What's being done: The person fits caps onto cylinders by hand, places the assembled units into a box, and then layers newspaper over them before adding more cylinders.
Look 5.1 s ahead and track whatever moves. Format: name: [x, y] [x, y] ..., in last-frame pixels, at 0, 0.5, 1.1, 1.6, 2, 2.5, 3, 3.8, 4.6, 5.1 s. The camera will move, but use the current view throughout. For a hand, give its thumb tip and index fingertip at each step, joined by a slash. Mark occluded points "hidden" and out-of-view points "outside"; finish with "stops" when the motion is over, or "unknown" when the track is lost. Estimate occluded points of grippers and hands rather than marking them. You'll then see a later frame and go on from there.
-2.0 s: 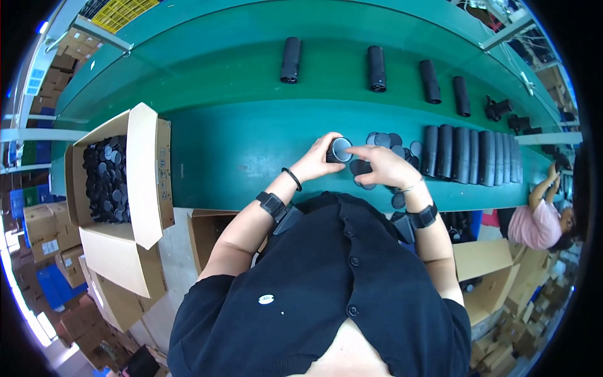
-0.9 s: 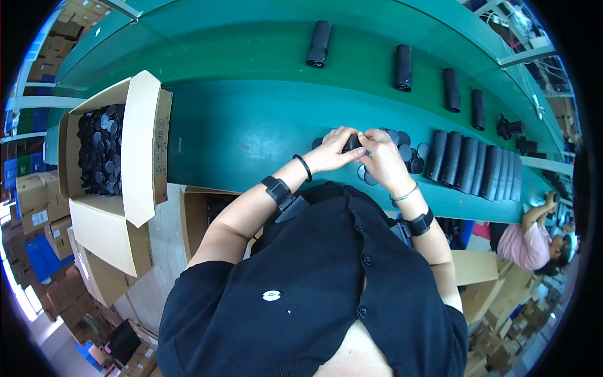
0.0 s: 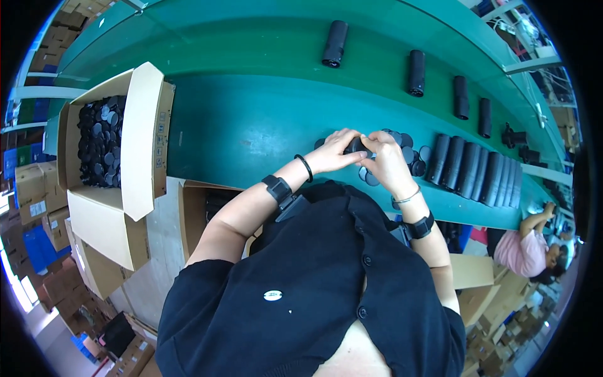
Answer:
black cylinder tube: [354, 148] [352, 149] [347, 151] [316, 72] [277, 35] [297, 31] stops
left hand: [364, 156]/[363, 137] [360, 161]/[358, 127] [356, 160]/[357, 127] [330, 81]/[316, 70] [287, 50]/[269, 39] [449, 129]/[434, 131] unknown
right hand: [361, 163]/[363, 138] [359, 146]/[353, 137] [359, 143]/[348, 137] [384, 151]/[380, 139] [401, 242]/[400, 237] [380, 268]/[379, 267] [377, 271]/[375, 268] [379, 318]/[380, 313] [423, 339]/[424, 335] [424, 304]/[425, 302]

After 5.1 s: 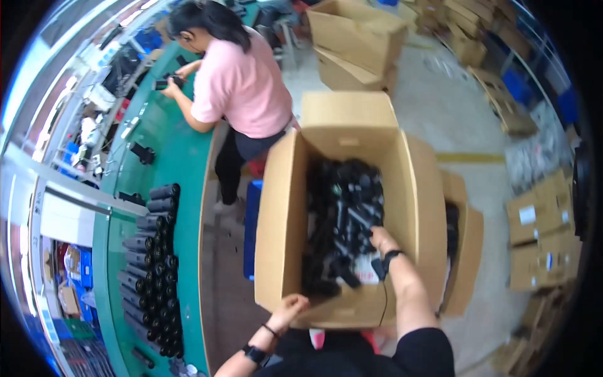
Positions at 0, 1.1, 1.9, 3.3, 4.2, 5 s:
black cylinder with ring mount: hidden [313, 280] [303, 292] outside outside outside
black cylinder with ring mount: hidden [352, 234] [359, 240] outside outside outside
left hand: [305, 300]/[308, 300] [307, 260]/[300, 258] [291, 275]/[287, 270] outside outside outside
right hand: [372, 235]/[372, 229] [348, 240]/[345, 231] [370, 239]/[371, 229] [162, 361]/[155, 350] outside outside

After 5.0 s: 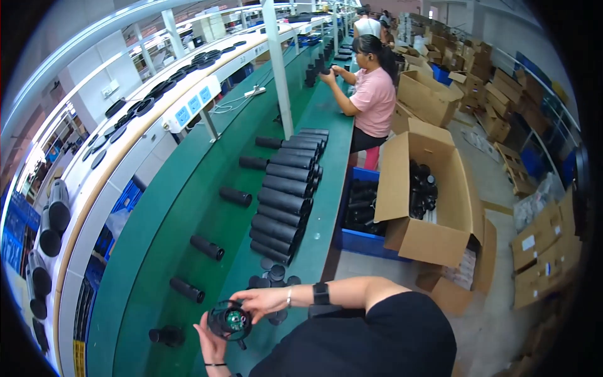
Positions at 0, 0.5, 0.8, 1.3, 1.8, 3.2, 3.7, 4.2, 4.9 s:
black cylinder with ring mount: [231, 321] [203, 360] [169, 374] [161, 372] [163, 354] stops
left hand: [192, 324]/[204, 315] [180, 359]/[173, 360] [159, 373]/outside [152, 368]/[137, 373] [211, 332]/[210, 330] [411, 200]/[411, 201] [408, 210]/[407, 212] [415, 207]/[412, 208] [434, 189]/[425, 181]
right hand: [243, 307]/[231, 303] [250, 329]/[241, 326] [267, 324]/[263, 324] [278, 318]/[275, 317] [335, 298]/[332, 297] [440, 209]/[441, 212] [430, 187]/[429, 184] [428, 184]/[432, 179] [421, 182]/[420, 187]

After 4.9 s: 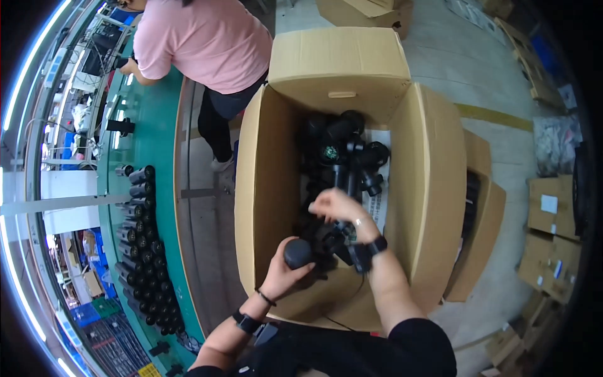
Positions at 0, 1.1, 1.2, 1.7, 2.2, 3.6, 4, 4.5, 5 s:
black cylinder with ring mount: [303, 256] [215, 347] [209, 356] outside outside outside outside outside outside
black cylinder with ring mount: hidden [267, 263] [227, 294] [185, 358] [181, 367] outside outside [179, 368] [179, 368]
left hand: [312, 265]/[298, 238] [209, 349]/[202, 338] [200, 358]/[195, 348] outside outside outside outside outside outside
right hand: [311, 210]/[316, 211] [269, 310]/[271, 279] [218, 336]/[214, 309] [163, 360]/[159, 354] [158, 365]/[156, 361] outside outside outside [192, 368]/[193, 366]

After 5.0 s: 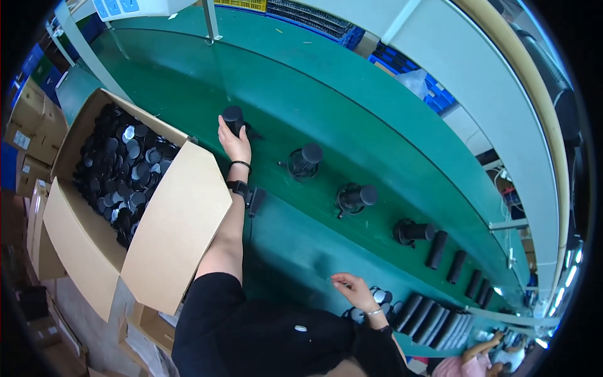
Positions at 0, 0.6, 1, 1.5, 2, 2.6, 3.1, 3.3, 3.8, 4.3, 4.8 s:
black cylinder with ring mount: [236, 121] [280, 148] stops
bunch of black cylinder tubes: hidden [188, 277] [188, 277] [188, 277] [188, 277] [191, 274] [188, 276] [188, 278] [188, 280] [184, 294] [189, 330]
left hand: [244, 126]/[219, 116] [270, 275]/[270, 272] [251, 355]/[245, 350] [221, 362]/[216, 357] [180, 321]/[179, 319] [183, 287]/[184, 289] [180, 284]/[180, 284] [180, 285]/[182, 284] [181, 290]/[186, 284] [179, 305]/[184, 297] [174, 341]/[185, 325]
right hand: [335, 284]/[332, 277] [310, 303]/[305, 297] [280, 333]/[275, 331] [234, 345]/[234, 344] [211, 290]/[213, 289] [202, 252]/[203, 240] [190, 268]/[194, 253] [189, 274]/[192, 261] [188, 272]/[192, 270] [187, 287]/[189, 284] [207, 327]/[205, 315]

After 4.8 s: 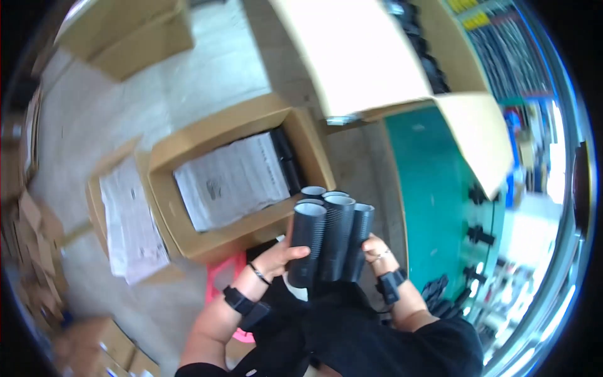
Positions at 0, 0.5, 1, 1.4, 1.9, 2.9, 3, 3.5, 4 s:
bunch of black cylinder tubes: [329, 239] [442, 209] [444, 187] [426, 184] [439, 185] [436, 172] [436, 172] hidden hidden
left hand: [308, 248]/[319, 228] [451, 185]/[440, 191] [447, 161]/[434, 160] [407, 148]/[412, 119] [423, 176]/[431, 132] [273, 227]/[270, 221] [229, 224]/[227, 223] [203, 213]/[190, 216] [211, 210]/[211, 207]
right hand: [363, 247]/[343, 228] [452, 225]/[443, 214] [458, 207]/[451, 200] [444, 212]/[448, 213] [442, 219]/[450, 218] [349, 209]/[347, 202] [295, 219]/[294, 210] [289, 216]/[292, 214] [291, 212]/[294, 211]

